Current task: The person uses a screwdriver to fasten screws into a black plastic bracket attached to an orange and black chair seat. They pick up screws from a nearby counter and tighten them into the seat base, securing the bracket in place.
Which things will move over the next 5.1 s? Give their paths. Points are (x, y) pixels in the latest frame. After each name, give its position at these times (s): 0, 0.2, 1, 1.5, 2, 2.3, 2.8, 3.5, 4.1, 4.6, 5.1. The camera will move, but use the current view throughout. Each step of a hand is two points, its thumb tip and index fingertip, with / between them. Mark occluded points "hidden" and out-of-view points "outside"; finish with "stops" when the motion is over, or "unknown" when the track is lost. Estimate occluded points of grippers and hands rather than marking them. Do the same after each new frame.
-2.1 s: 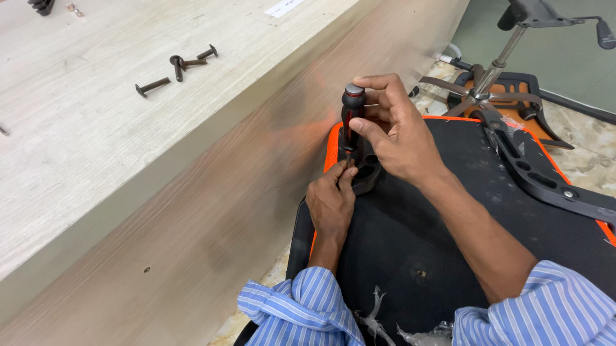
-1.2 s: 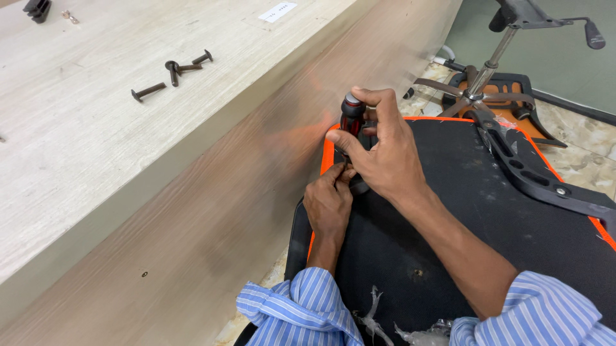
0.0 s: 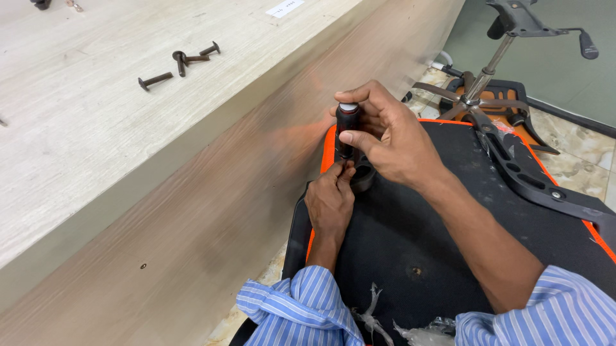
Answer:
red and black screwdriver: (346, 133) (355, 129) (360, 124) (355, 122) (358, 122) (360, 123) (359, 121) (363, 119) (366, 119) (354, 119) (346, 129)
right hand: (338, 137)/(336, 99) (333, 138)/(355, 97) (346, 123)/(370, 85) (350, 119)/(361, 88) (354, 127)/(356, 89) (337, 134)/(366, 86) (351, 121)/(352, 77) (360, 122)/(371, 80) (356, 113)/(383, 84) (349, 123)/(364, 83) (342, 133)/(335, 95)

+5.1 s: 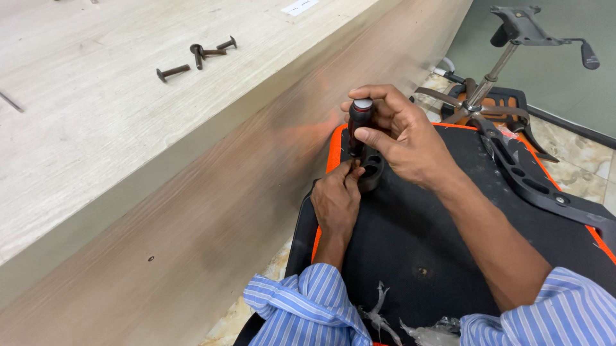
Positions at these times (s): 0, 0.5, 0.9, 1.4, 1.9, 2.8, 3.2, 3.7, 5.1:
red and black screwdriver: (359, 130) (370, 122) (369, 125) (370, 125) (371, 123) (381, 127) (361, 129) (376, 131) (370, 128)
left hand: (360, 166)/(356, 161) (365, 168)/(358, 163) (354, 171)/(356, 160) (361, 169)/(356, 165) (362, 169)/(358, 161) (357, 172)/(358, 163) (353, 174)/(356, 161) (349, 176)/(352, 166) (341, 182)/(356, 159)
right hand: (355, 134)/(350, 96) (363, 123)/(376, 78) (344, 132)/(382, 92) (371, 129)/(369, 91) (370, 131)/(387, 83) (356, 137)/(374, 121) (352, 147)/(359, 129) (352, 155)/(370, 134) (368, 141)/(364, 124)

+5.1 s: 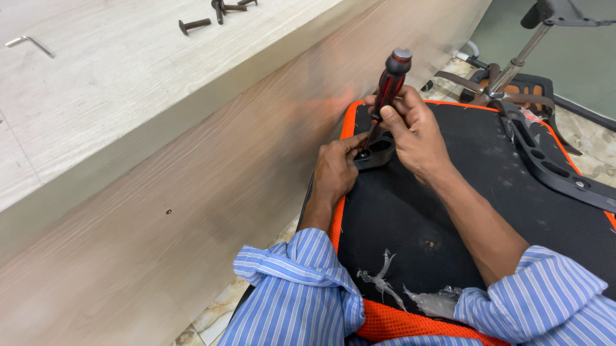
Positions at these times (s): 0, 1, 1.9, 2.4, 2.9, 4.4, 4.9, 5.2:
left hand: (351, 154)/(369, 131) (366, 150)/(371, 132) (368, 139)/(370, 132) (370, 140)/(370, 133) (372, 143)/(372, 135) (372, 145)/(368, 145) (372, 146)/(368, 138) (369, 147)/(364, 143)
right hand: (382, 109)/(379, 92) (377, 114)/(377, 91) (371, 104)/(384, 83) (381, 107)/(382, 87) (378, 105)/(391, 78) (378, 100)/(382, 79) (381, 108)/(396, 76) (371, 110)/(373, 84)

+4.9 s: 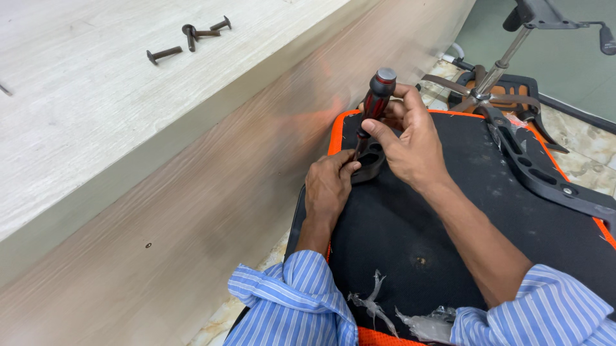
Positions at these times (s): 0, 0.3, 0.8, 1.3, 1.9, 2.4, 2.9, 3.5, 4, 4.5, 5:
red and black screwdriver: (373, 110) (360, 114) (375, 111) (375, 110) (363, 111) (382, 98) (386, 97) (384, 101) (393, 98) (397, 113) (379, 106)
left hand: (359, 161)/(355, 152) (356, 161)/(351, 157) (362, 164)/(352, 157) (358, 163)/(350, 159) (361, 160)/(349, 164) (366, 163)/(353, 157) (366, 162)/(356, 157) (364, 160)/(361, 154) (368, 165)/(358, 159) (367, 164)/(356, 154) (362, 160)/(363, 151)
right hand: (364, 124)/(378, 91) (354, 128)/(354, 100) (361, 123)/(377, 93) (354, 122)/(377, 108) (344, 126)/(365, 94) (368, 104)/(381, 85) (372, 106)/(393, 74) (377, 110)/(389, 78) (380, 109)/(412, 74) (367, 114)/(392, 79) (367, 116)/(384, 87)

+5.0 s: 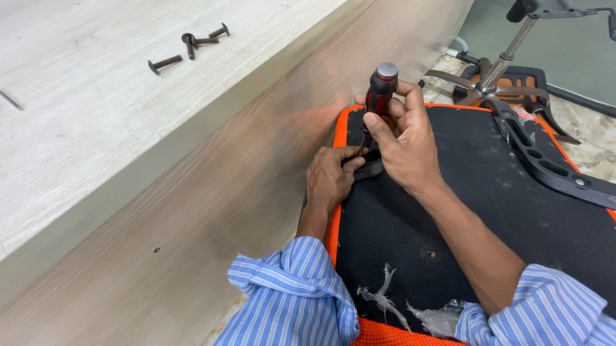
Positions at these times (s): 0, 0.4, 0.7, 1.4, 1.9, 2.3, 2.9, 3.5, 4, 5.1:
red and black screwdriver: (376, 104) (393, 107) (388, 102) (386, 102) (386, 104) (386, 102) (392, 107) (380, 107) (371, 106) (356, 116)
left hand: (364, 159)/(364, 149) (366, 161)/(357, 155) (371, 167)/(359, 153) (368, 167)/(355, 161) (362, 164)/(357, 157) (369, 170)/(354, 159) (359, 164)/(357, 155) (364, 163)/(354, 155) (365, 162)/(355, 156) (359, 163)/(358, 153)
right hand: (365, 114)/(380, 85) (362, 118)/(384, 93) (373, 113)/(390, 87) (372, 111)/(396, 78) (358, 119)/(389, 87) (374, 117)/(390, 85) (366, 119)/(393, 83) (359, 118)/(378, 83) (359, 118)/(375, 76) (352, 131)/(363, 81)

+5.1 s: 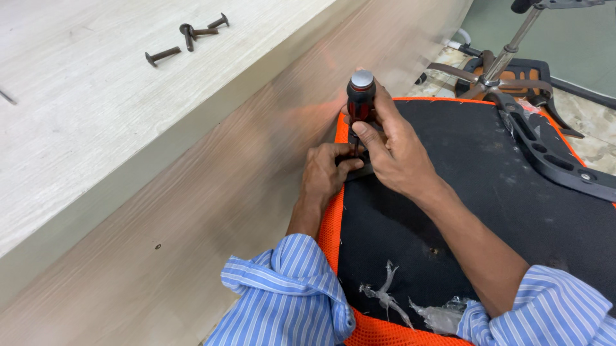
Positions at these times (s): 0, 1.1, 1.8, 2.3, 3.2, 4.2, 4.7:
red and black screwdriver: (359, 111) (395, 97) (409, 91) (416, 63) (330, 44) (369, 78) (463, 99)
dark metal screw: hidden hidden (342, 141) (295, 104) hidden hidden (157, 54)
left hand: (361, 159)/(361, 148) (367, 159)/(364, 151) (343, 143)/(343, 141) (299, 106)/(291, 95) (164, 71)/(158, 53) (205, 54)/(174, 28) (391, 98)/(391, 85)
right hand: (355, 126)/(366, 75) (385, 108)/(397, 73) (393, 98)/(423, 60) (414, 66)/(440, 35) (322, 49)/(349, 19) (364, 77)/(379, 58) (445, 94)/(467, 84)

